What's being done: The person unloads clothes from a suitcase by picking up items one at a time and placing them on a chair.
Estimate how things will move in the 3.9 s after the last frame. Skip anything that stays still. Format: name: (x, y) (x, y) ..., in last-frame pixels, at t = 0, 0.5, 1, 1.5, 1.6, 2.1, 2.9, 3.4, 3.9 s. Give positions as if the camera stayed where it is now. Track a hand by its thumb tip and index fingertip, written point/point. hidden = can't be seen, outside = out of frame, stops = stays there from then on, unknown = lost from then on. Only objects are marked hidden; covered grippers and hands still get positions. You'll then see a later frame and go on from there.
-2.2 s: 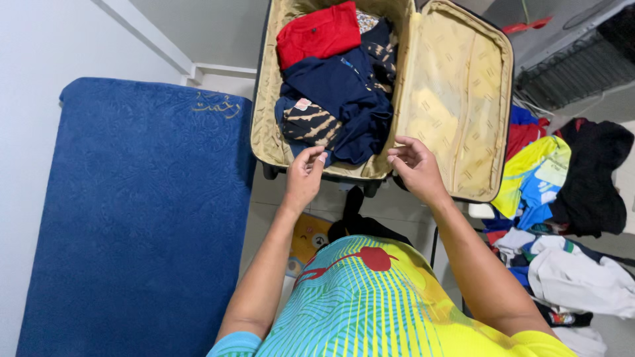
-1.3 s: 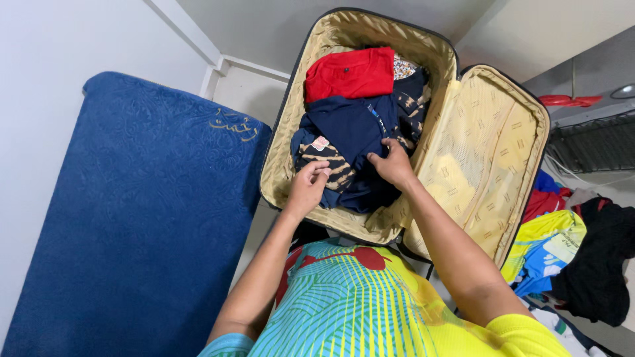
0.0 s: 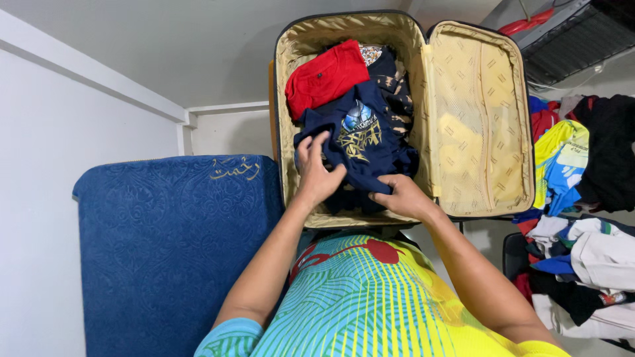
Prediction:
navy t-shirt with gold print: (357, 141) (357, 145) (357, 141) (348, 144) (341, 143) (360, 147) (397, 162) (423, 174) (441, 174)
left hand: (340, 166)/(323, 133) (361, 177)/(360, 168) (374, 196)/(371, 154) (317, 137)/(329, 132) (301, 135)/(308, 128) (379, 205)/(371, 156) (368, 195)/(377, 186) (358, 164)/(345, 151) (323, 145)/(325, 146)
right hand: (371, 197)/(372, 194) (385, 199)/(386, 186) (381, 179)/(379, 170) (382, 193)/(382, 175) (390, 186)/(394, 165) (395, 179)/(381, 157) (497, 168)/(441, 148) (530, 165)/(476, 149) (546, 174)/(496, 160)

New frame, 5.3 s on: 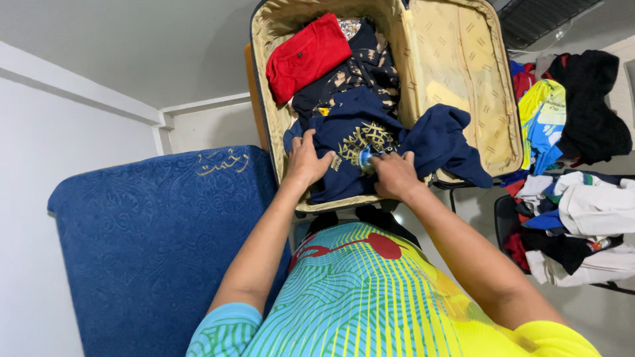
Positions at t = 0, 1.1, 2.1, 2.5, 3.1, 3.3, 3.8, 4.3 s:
navy t-shirt with gold print: (382, 147) (405, 156) (529, 224) (545, 237) (559, 318) (535, 294) (520, 275) (530, 290)
left hand: (333, 157)/(313, 132) (375, 174)/(379, 137) (604, 254)/(608, 260) outside (582, 275)/(579, 265) (613, 272)/(608, 272) (634, 317)/(622, 318) (594, 267)/(593, 262)
right hand: (377, 186)/(369, 162) (424, 174)/(412, 160) outside outside outside outside (601, 330)/outside outside

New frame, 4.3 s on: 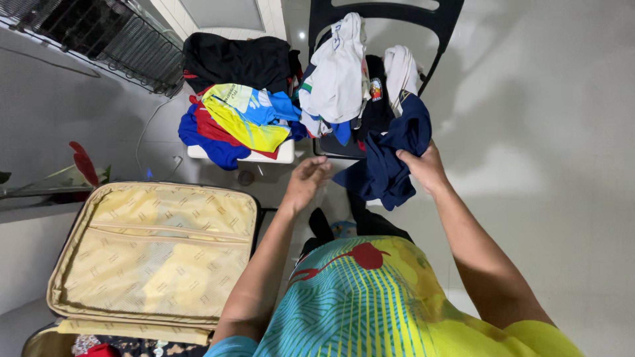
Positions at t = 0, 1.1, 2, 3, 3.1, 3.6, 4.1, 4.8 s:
navy t-shirt with gold print: (392, 157) (390, 72) stops
black and tan tie-dye shirt: (159, 348) (159, 348) (159, 348) (145, 351) (145, 349) outside outside outside
left hand: (324, 170)/(326, 162) (290, 162)/(289, 158) outside outside outside outside outside outside
right hand: (399, 152)/(406, 133) (369, 120)/(367, 111) (219, 296)/(209, 286) (192, 344)/(173, 331) (191, 343)/(171, 327) outside/(146, 355) outside outside

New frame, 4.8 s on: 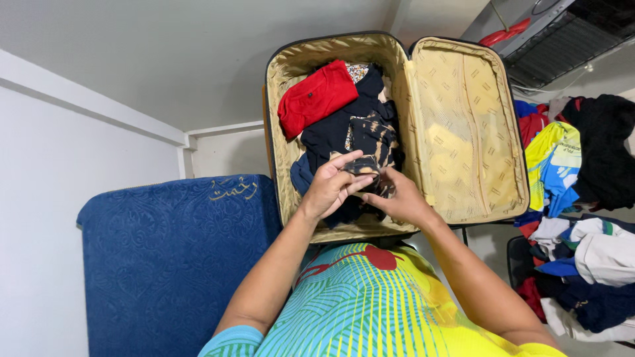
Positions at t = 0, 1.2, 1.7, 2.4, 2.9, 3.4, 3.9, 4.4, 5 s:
black and tan tie-dye shirt: (369, 159) (364, 179) (375, 157) (355, 141) (386, 164) (509, 260) (533, 284) (546, 305) (563, 337)
left hand: (354, 174)/(361, 152) (315, 170)/(307, 160) (324, 137)/(320, 151) (338, 119)/(359, 113) (302, 137)/(313, 129) (441, 202)/(438, 179) outside outside outside
right hand: (366, 199)/(374, 177) (402, 166)/(397, 159) (437, 141)/(431, 142) (354, 190)/(352, 150) (455, 182)/(457, 127) outside/(610, 259) outside outside outside

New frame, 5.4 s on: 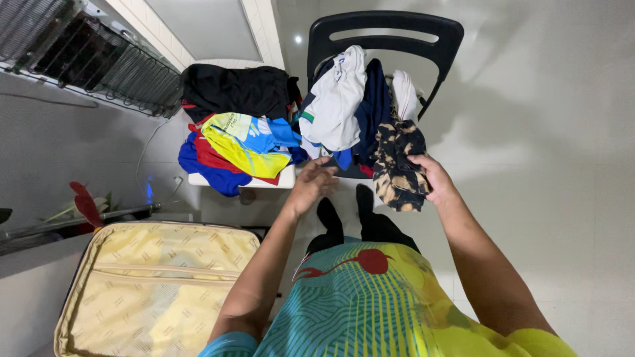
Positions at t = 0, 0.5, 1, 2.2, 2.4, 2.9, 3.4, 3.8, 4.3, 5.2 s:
black and tan tie-dye shirt: (401, 165) (400, 100) (386, 103) (415, 51) stops
left hand: (328, 173)/(327, 159) (329, 162)/(326, 149) (335, 154)/(329, 143) outside/(198, 353) outside outside outside outside outside outside
right hand: (411, 158)/(403, 150) (411, 109)/(408, 98) (382, 135)/(394, 113) (233, 295)/(223, 275) (206, 350)/(195, 330) outside outside outside outside outside

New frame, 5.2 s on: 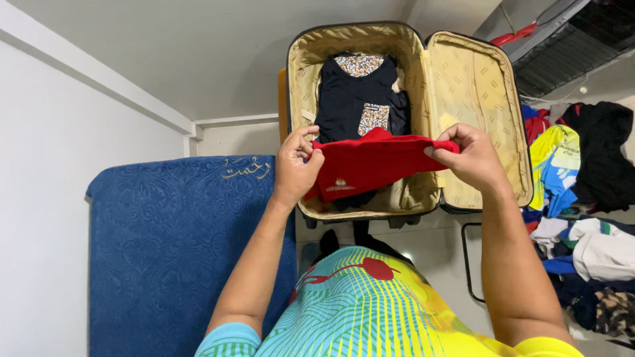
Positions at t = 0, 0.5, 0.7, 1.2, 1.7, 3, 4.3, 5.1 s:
red t-shirt: (375, 162) (374, 168) (378, 160) (370, 141) (372, 136) (439, 176) (521, 304) (554, 315)
left hand: (318, 149)/(310, 152) (325, 137)/(310, 144) (340, 153)/(324, 138) (340, 119)/(331, 125) (392, 128)/(387, 132) (498, 194)/(541, 158) outside (618, 297)/(621, 282)
right hand: (431, 151)/(439, 149) (456, 143)/(438, 151) (449, 121)/(442, 138) (436, 137)/(430, 139) (380, 147)/(380, 133) (508, 235)/(527, 217) outside outside

